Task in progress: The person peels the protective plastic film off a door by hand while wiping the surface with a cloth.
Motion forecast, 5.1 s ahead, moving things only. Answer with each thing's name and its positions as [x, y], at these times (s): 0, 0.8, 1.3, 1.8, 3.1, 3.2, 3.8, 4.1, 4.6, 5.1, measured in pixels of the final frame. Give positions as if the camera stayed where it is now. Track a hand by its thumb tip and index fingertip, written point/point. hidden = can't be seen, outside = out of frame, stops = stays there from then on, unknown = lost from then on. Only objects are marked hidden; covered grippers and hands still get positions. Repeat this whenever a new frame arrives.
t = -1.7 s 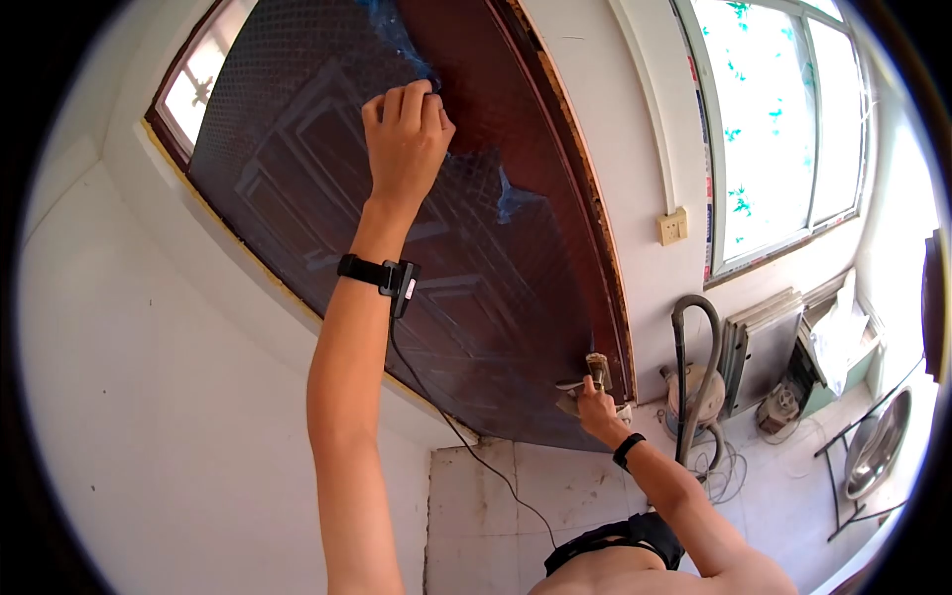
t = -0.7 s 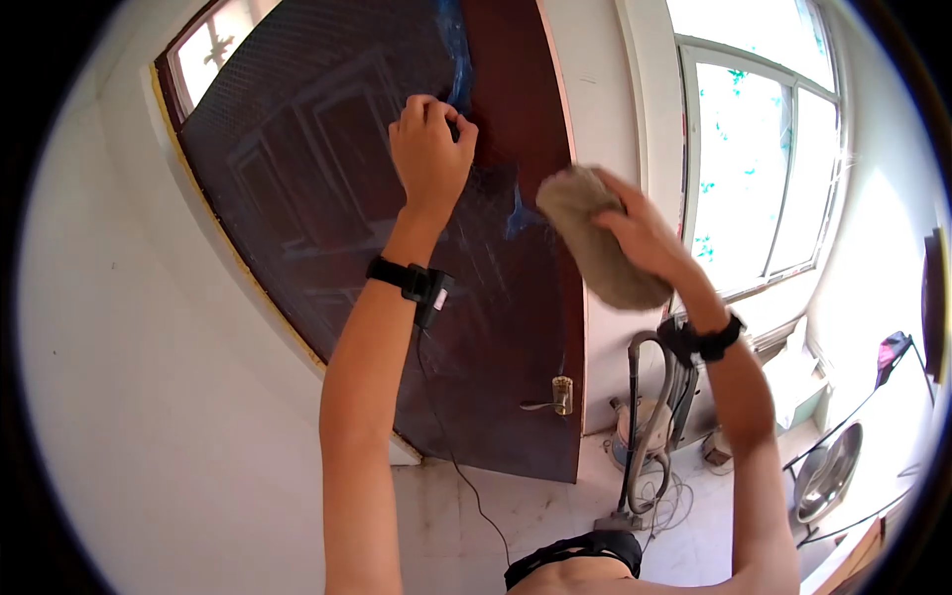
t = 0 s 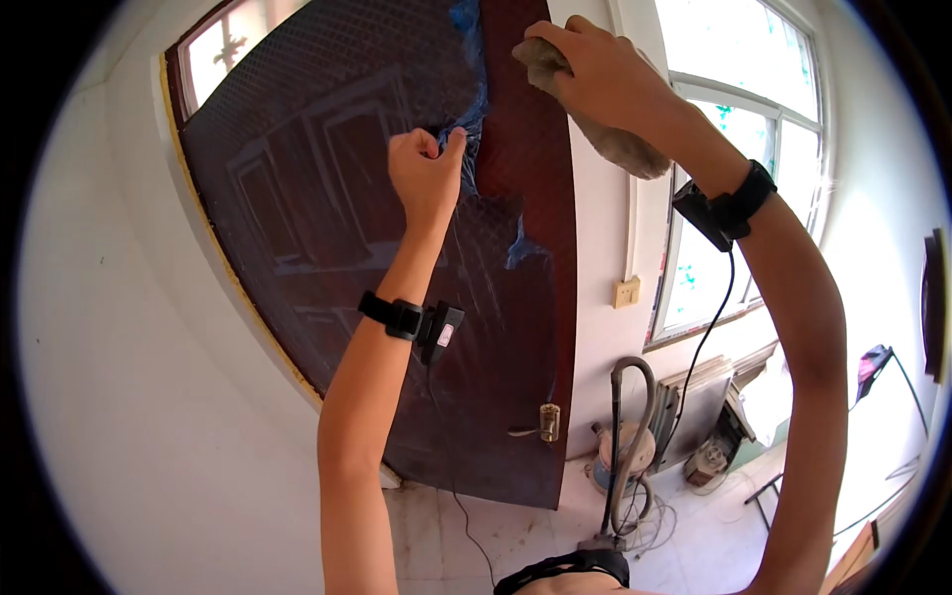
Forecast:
grey-beige cloth: [592, 119] [566, 132] [566, 159] [537, 153] [526, 149] [526, 150] [527, 149] [520, 136] [500, 161] [511, 133]
blue protective plastic film: [470, 122] [480, 90] [486, 90] [494, 78] [487, 95] [487, 91] [485, 95] [482, 95] [481, 101] [483, 93]
dark red panelled door: [390, 256] [397, 250] [400, 232] [404, 217] stops
left hand: [464, 140]/[441, 153] [486, 105]/[492, 99] [489, 105]/[495, 101] [496, 102]/[503, 92] [497, 102]/[476, 94] [499, 103]/[482, 102] [470, 105]/[474, 113] [469, 104]/[469, 113] [472, 104]/[468, 112] [478, 97]/[469, 100]
right hand: [552, 69]/[531, 40] [533, 90]/[518, 63] [549, 118]/[545, 89] [531, 131]/[531, 108] [522, 127]/[523, 118] [523, 128]/[523, 117] [523, 129]/[525, 115] [519, 112]/[517, 101] [514, 167]/[502, 155] [516, 110]/[511, 97]

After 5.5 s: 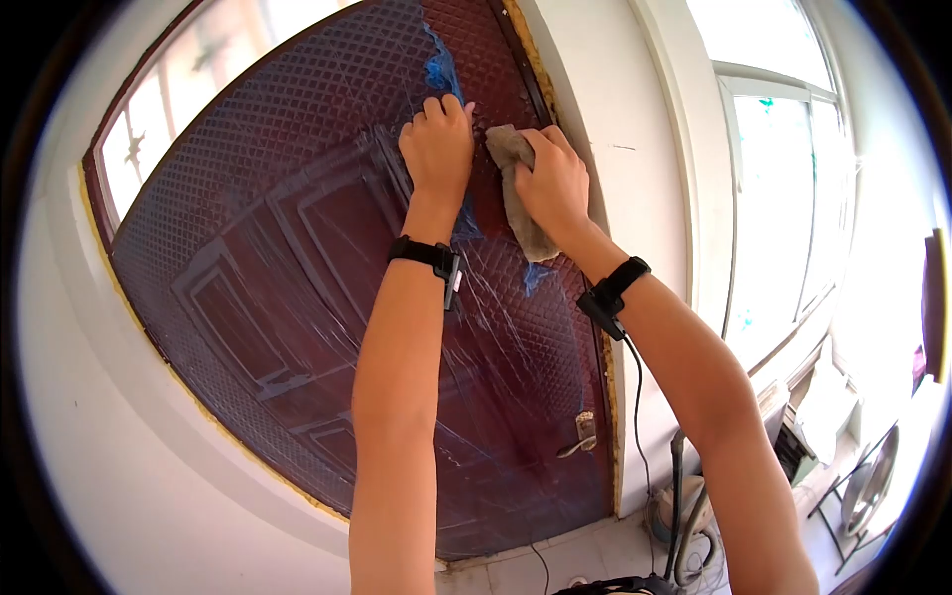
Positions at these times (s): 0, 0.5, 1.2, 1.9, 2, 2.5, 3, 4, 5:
grey-beige cloth: [518, 193] [519, 188] [498, 177] [504, 183] [504, 181] [492, 166] [482, 115] [488, 183] [478, 140]
blue protective plastic film: [457, 126] [449, 142] [445, 152] [448, 152] [448, 152] [436, 148] [428, 151] [426, 150] [432, 139]
left hand: [470, 106]/[450, 116] [448, 107]/[435, 127] [434, 107]/[426, 129] [435, 69]/[385, 69] [466, 54]/[401, 42] [434, 63]/[419, 76] [413, 66]/[405, 80] [401, 59]/[397, 73] [426, 23]/[407, 36]
right hand: [524, 163]/[520, 136] [523, 150]/[515, 128] [487, 133]/[477, 119] [501, 146]/[487, 128] [503, 148]/[490, 123] [488, 124]/[482, 114] [461, 73]/[448, 54] [485, 158]/[472, 136] [467, 102]/[458, 81]

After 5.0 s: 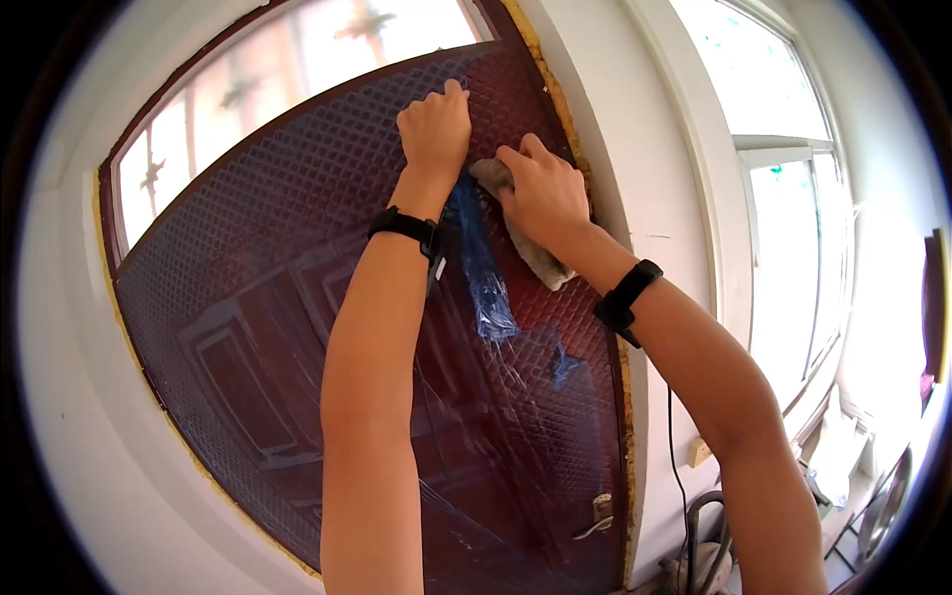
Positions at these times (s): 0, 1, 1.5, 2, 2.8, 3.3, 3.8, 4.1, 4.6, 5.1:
grey-beige cloth: [519, 228] [508, 160] [525, 176] [526, 178] [528, 179] [508, 160] [503, 139] [513, 149] [512, 157] [511, 157]
left hand: [470, 94]/[449, 107] [452, 85]/[433, 98] [473, 91]/[443, 86] [457, 70]/[450, 72] [459, 69]/[439, 74] [445, 76]/[431, 87] [429, 76]/[418, 92] [447, 73]/[420, 89] [413, 86]/[410, 101] [419, 83]/[401, 103]
right hand: [511, 186]/[502, 162] [488, 113]/[475, 91] [529, 131]/[533, 119] [526, 131]/[532, 120] [528, 131]/[530, 112] [490, 112]/[482, 96] [479, 90]/[458, 77] [495, 101]/[476, 84] [502, 112]/[487, 91] [501, 112]/[488, 90]

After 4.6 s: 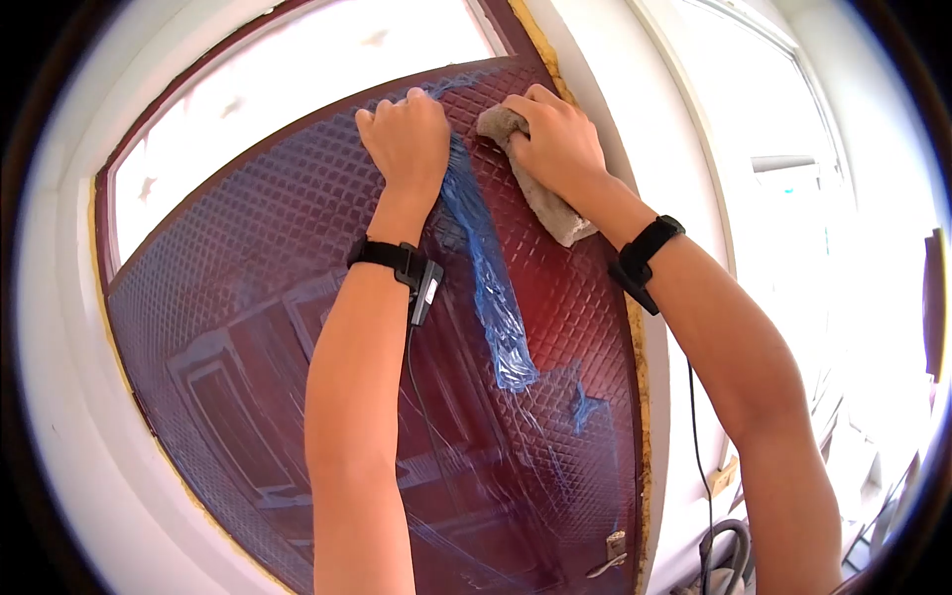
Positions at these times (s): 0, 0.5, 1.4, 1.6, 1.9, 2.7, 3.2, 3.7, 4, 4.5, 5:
grey-beige cloth: [533, 181] [531, 182] [512, 182] [511, 182] [510, 172] [507, 211] [500, 217] [529, 246] [520, 228] [502, 239] [504, 249]
blue protective plastic film: [482, 250] [484, 248] [491, 250] [488, 241] [474, 221] [461, 221] [447, 228] [476, 242] [473, 244] [449, 259] [435, 270]
left hand: [425, 100]/[422, 118] [433, 96]/[412, 119] [435, 123]/[417, 137] [425, 124]/[411, 142] [408, 133]/[399, 153] [378, 133]/[383, 163] [354, 136]/[366, 160] [454, 184]/[385, 199] [452, 210]/[428, 217] [422, 217]/[423, 244] [392, 220]/[406, 255]
right hand: [522, 131]/[506, 108] [521, 131]/[507, 107] [490, 136]/[473, 115] [488, 137]/[473, 115] [481, 125]/[466, 107] [480, 166]/[459, 151] [484, 174]/[457, 154] [523, 206]/[504, 180] [495, 179]/[481, 152] [477, 204]/[457, 182] [485, 210]/[457, 195]

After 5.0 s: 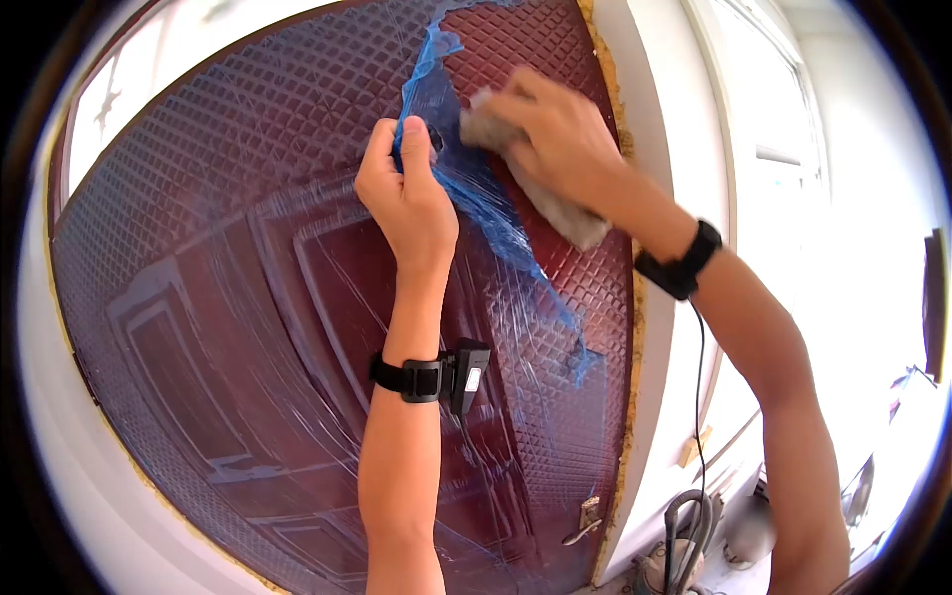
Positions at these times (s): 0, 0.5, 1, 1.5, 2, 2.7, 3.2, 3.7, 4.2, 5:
grey-beige cloth: [530, 174] [530, 132] [536, 151] [529, 203] [503, 107] [562, 246] [548, 206] [538, 274] [517, 222] [556, 276]
blue protective plastic film: [463, 178] [481, 176] [489, 188] [482, 199] [472, 186] [484, 180] [482, 206] [462, 215] [459, 210] [505, 210]
left hand: [415, 114]/[421, 162] [475, 103]/[417, 120] [462, 123]/[448, 146] [447, 118]/[441, 155] [428, 119]/[433, 157] [514, 196]/[466, 205] [475, 230]/[473, 237] [449, 249]/[457, 249] [440, 242]/[452, 246] [487, 278]/[484, 234]
right hand: [513, 128]/[485, 106] [508, 73]/[493, 46] [515, 95]/[500, 68] [512, 160]/[496, 123] [482, 57]/[480, 15] [558, 210]/[563, 175] [539, 155]/[540, 118] [532, 256]/[523, 231] [507, 181]/[507, 145] [550, 243]/[560, 211]

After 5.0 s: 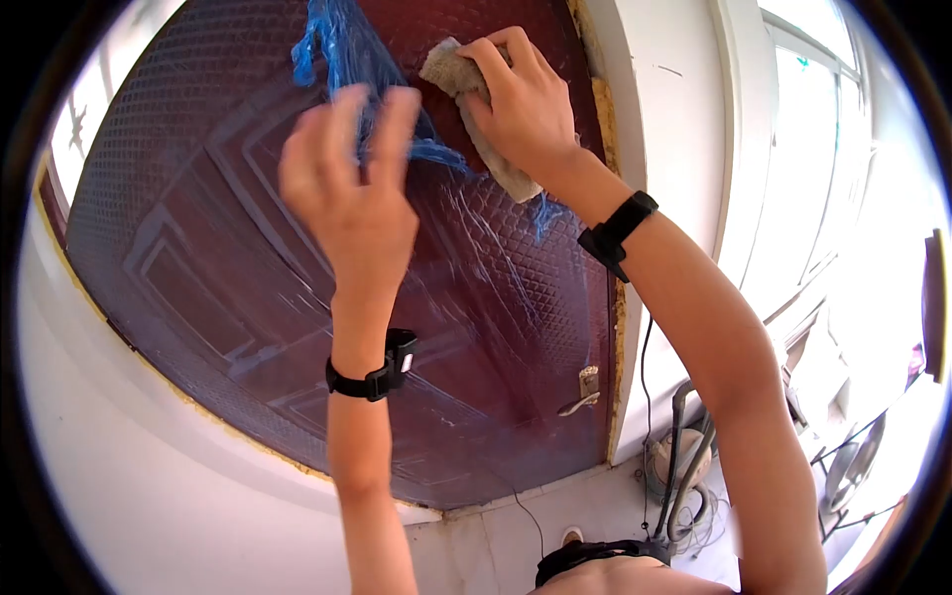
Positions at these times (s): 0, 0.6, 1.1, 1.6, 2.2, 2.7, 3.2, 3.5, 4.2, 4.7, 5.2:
blue protective plastic film: [361, 74] [405, 92] [393, 99] [367, 107] [374, 103] [367, 101] [362, 62] [348, 57] [356, 63] [350, 66] [340, 64]
left hand: [361, 138]/[339, 102] [463, 177]/[480, 158] [438, 196]/[453, 185] [414, 216]/[427, 186] [412, 198]/[429, 182] [421, 206]/[409, 159] [433, 118]/[396, 91] [412, 102]/[352, 75] [378, 107]/[368, 116] [357, 120]/[345, 117] [346, 128]/[336, 126]

